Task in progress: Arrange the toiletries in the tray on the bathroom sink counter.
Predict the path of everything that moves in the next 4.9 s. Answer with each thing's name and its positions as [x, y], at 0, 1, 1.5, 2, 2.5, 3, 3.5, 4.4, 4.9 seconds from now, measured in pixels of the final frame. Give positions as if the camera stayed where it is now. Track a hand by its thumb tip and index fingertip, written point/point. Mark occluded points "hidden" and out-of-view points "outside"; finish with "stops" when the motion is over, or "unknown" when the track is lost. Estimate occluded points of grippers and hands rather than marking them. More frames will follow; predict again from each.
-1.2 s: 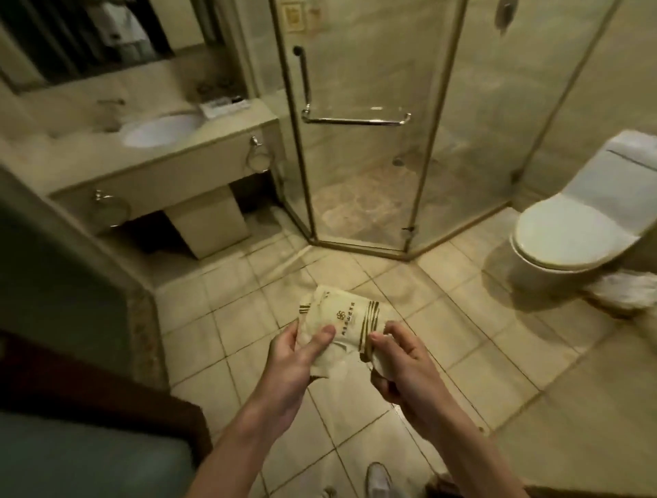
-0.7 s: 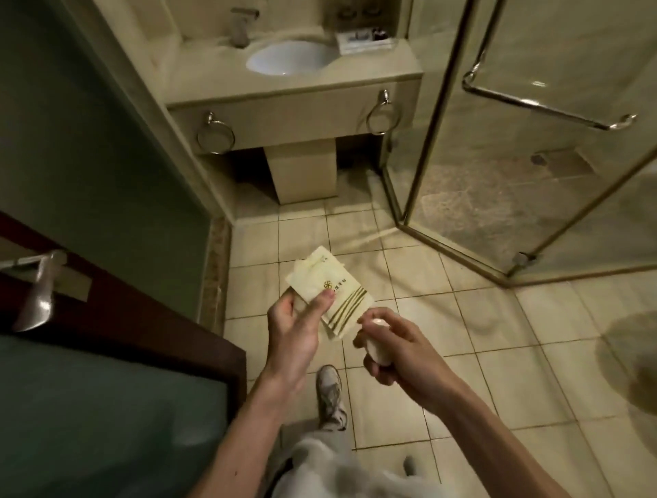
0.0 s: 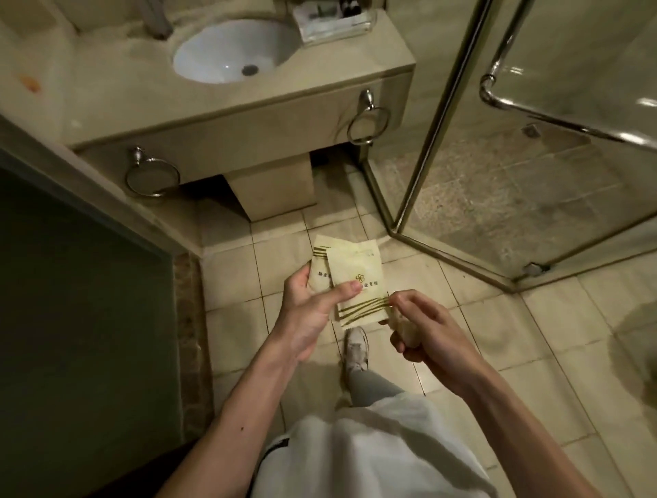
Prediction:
yellow striped sachet: [358, 282] [298, 23] outside [318, 8] [322, 19] hidden hidden hidden hidden
yellow striped sachet: [322, 269] outside outside outside outside outside outside stops
small round wrapped soaps: [406, 329] outside hidden hidden hidden hidden hidden hidden hidden
pair of small dark bottles: [350, 8] [350, 8] [350, 8] [350, 8] [350, 8] [350, 8] outside outside outside
left hand: [359, 292]/[346, 270] [289, 27]/[282, 14] outside [286, 6]/[283, 4] [298, 9]/outside [322, 13]/[320, 9] [335, 3]/outside [334, 13]/outside [335, 11]/outside
right hand: [393, 298]/[383, 309] [306, 15]/[306, 36] outside [325, 7]/[328, 12] [328, 13]/[340, 20] outside/[354, 7] [357, 1]/[357, 6] outside [354, 2]/[353, 7]

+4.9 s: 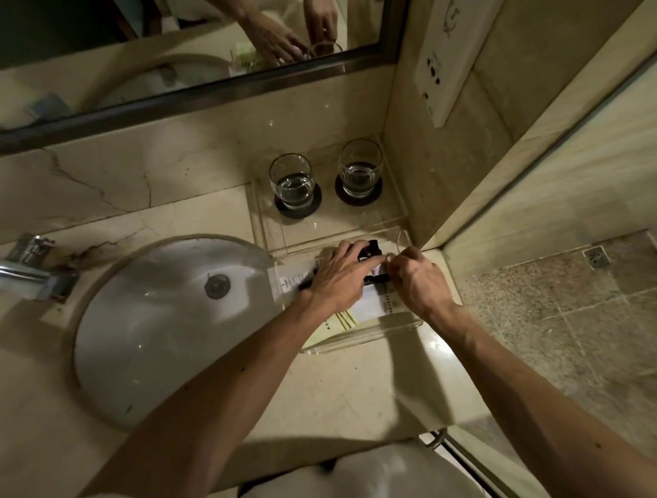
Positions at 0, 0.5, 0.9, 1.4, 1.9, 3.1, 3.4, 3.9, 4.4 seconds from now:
small round wrapped soaps: hidden [390, 255] [389, 255] [381, 281] stops
pair of small dark bottles: [374, 262] [369, 262] [360, 272] stops
clear packet with dark toiletry: [298, 280] [298, 280] [298, 280] [317, 279] [322, 286] [293, 310] stops
clear acrylic toiletry tray: [353, 293] [353, 293] [353, 293] [353, 293] [353, 293] [352, 293] [347, 286] [347, 263] [341, 252]
left hand: [354, 275]/[384, 247] [358, 277]/[381, 249] [331, 262]/[340, 226] [299, 284]/[293, 273] [307, 284]/[311, 267] [326, 324]/[290, 278] [309, 328]/[280, 276] [312, 300]/[281, 256] [304, 292]/[274, 260]
right hand: [390, 267]/[388, 268] [389, 253]/[402, 237] [389, 265]/[384, 265] [367, 286]/[364, 269] [348, 291]/[343, 268] [420, 295]/[415, 278] [418, 286]/[410, 270] [420, 269]/[408, 254] [395, 268]/[417, 249]

